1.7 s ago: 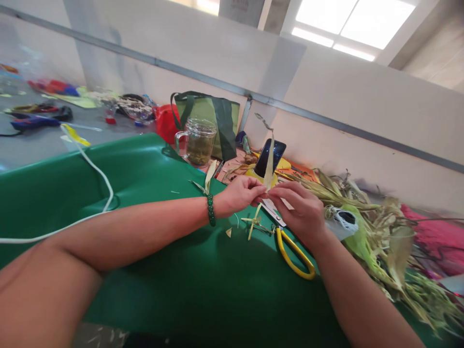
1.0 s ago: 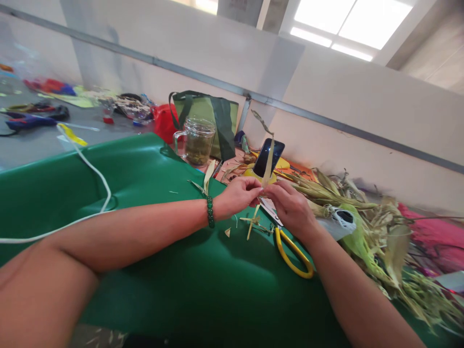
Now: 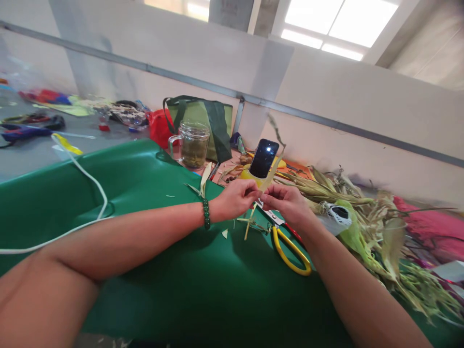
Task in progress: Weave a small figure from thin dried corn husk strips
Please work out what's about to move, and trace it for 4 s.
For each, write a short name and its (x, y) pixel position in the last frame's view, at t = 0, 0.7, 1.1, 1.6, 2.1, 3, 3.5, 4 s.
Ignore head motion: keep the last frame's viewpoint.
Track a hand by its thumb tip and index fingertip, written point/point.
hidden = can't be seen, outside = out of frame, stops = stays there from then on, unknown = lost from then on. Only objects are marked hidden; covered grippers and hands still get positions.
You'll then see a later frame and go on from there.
left hand: (261, 193)/(254, 199) (262, 189)/(257, 195) (260, 189)/(257, 197) (262, 190)/(254, 199) (258, 183)/(251, 192) (265, 188)/(260, 195) (261, 184)/(256, 194) (261, 186)/(257, 193)
right hand: (256, 196)/(262, 200) (259, 192)/(255, 195) (261, 190)/(263, 198) (259, 193)/(267, 187) (260, 189)/(264, 189) (259, 191)/(264, 194) (262, 193)/(254, 194) (263, 189)/(261, 194)

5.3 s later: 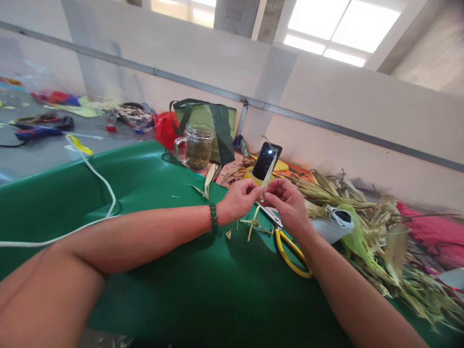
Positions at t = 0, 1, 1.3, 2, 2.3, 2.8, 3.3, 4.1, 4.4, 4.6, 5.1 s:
left hand: (264, 187)/(257, 196) (277, 185)/(262, 196) (266, 180)/(258, 192) (271, 185)/(261, 195) (273, 191)/(261, 198) (273, 190)/(261, 194) (268, 183)/(258, 193) (268, 189)/(261, 192) (268, 196)/(264, 196) (271, 196)/(264, 195) (265, 190)/(261, 193)
right hand: (261, 194)/(269, 189) (265, 194)/(267, 191) (263, 192)/(269, 192) (264, 190)/(264, 197) (262, 192)/(268, 193) (262, 191)/(263, 196) (261, 191)/(262, 193) (265, 190)/(266, 196) (265, 193)/(270, 196) (265, 194)/(269, 192) (265, 193)/(264, 191)

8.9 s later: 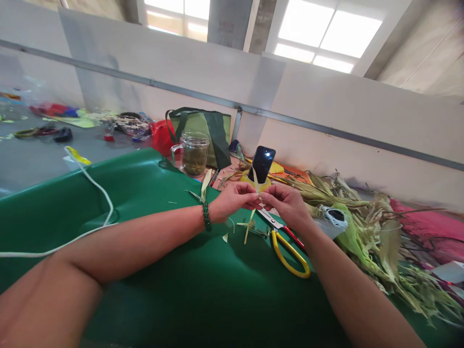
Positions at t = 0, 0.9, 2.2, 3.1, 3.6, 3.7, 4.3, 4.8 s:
pale corn husk strip: (257, 189) (259, 187) (239, 160) (246, 166) (251, 172) (250, 172) (249, 180) (248, 176)
scissors with yellow and red handles: (285, 242) (285, 242) (285, 239) (331, 244) (286, 219) (286, 220) (290, 228) (305, 244)
left hand: (264, 197)/(257, 197) (267, 196)/(259, 196) (237, 165)/(234, 166) (247, 168)/(242, 172) (255, 175)/(247, 180) (255, 175)/(247, 181) (258, 185)/(249, 188) (251, 178)/(246, 178)
right hand: (257, 194)/(262, 200) (256, 192)/(260, 194) (280, 233)/(279, 225) (316, 247)/(301, 227) (268, 213)/(277, 206) (268, 214)/(277, 209) (273, 220)/(280, 223) (304, 242)/(303, 240)

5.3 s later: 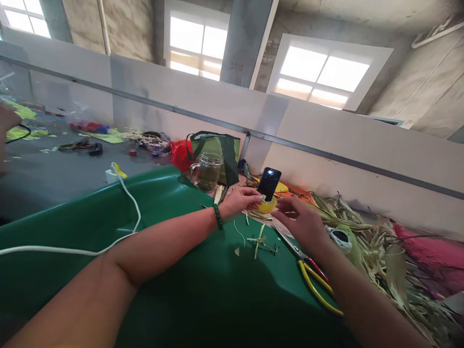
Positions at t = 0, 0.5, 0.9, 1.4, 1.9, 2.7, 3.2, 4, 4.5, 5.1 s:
pale corn husk strip: (263, 197) (266, 202) (268, 205) (267, 204) (270, 204) (270, 205) (269, 209) (273, 210) (288, 202) hidden
small cross-shaped woven husk figure: (259, 242) (259, 242) (259, 242) (259, 242) (259, 242) (259, 242) (259, 242) (259, 242) (259, 241) (267, 218)
left hand: (269, 199)/(261, 200) (272, 202)/(264, 203) (274, 208)/(268, 208) (275, 205)/(267, 208) (274, 204)/(269, 207) (274, 206)/(269, 211) (272, 210)/(266, 218) (275, 211)/(272, 212) (251, 235)/(257, 234) (264, 221)/(260, 222)
right hand: (271, 210)/(276, 205) (267, 204)/(264, 209) (266, 206)/(266, 212) (268, 206)/(265, 208) (273, 203)/(267, 204) (274, 203)/(266, 202) (269, 212)/(266, 215) (273, 212)/(269, 215) (286, 206)/(287, 206) (275, 232)/(274, 233)

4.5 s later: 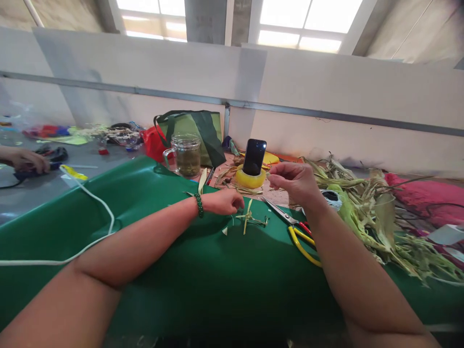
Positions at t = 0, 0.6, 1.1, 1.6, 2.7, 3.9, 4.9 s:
small cross-shaped woven husk figure: (247, 217) (249, 193) (250, 187) (248, 184) (253, 188) (251, 202) (249, 208)
left hand: (238, 213)/(244, 211) (247, 197)/(242, 199) (252, 183)/(246, 185) (252, 190)/(250, 184) (258, 191)/(254, 188) (252, 202)/(254, 203) (253, 207)/(255, 206)
right hand: (265, 177)/(268, 177) (256, 206)/(256, 208) (256, 197)/(258, 197) (260, 184)/(261, 187) (257, 187)/(250, 190) (251, 197)/(250, 197) (256, 204)/(251, 207)

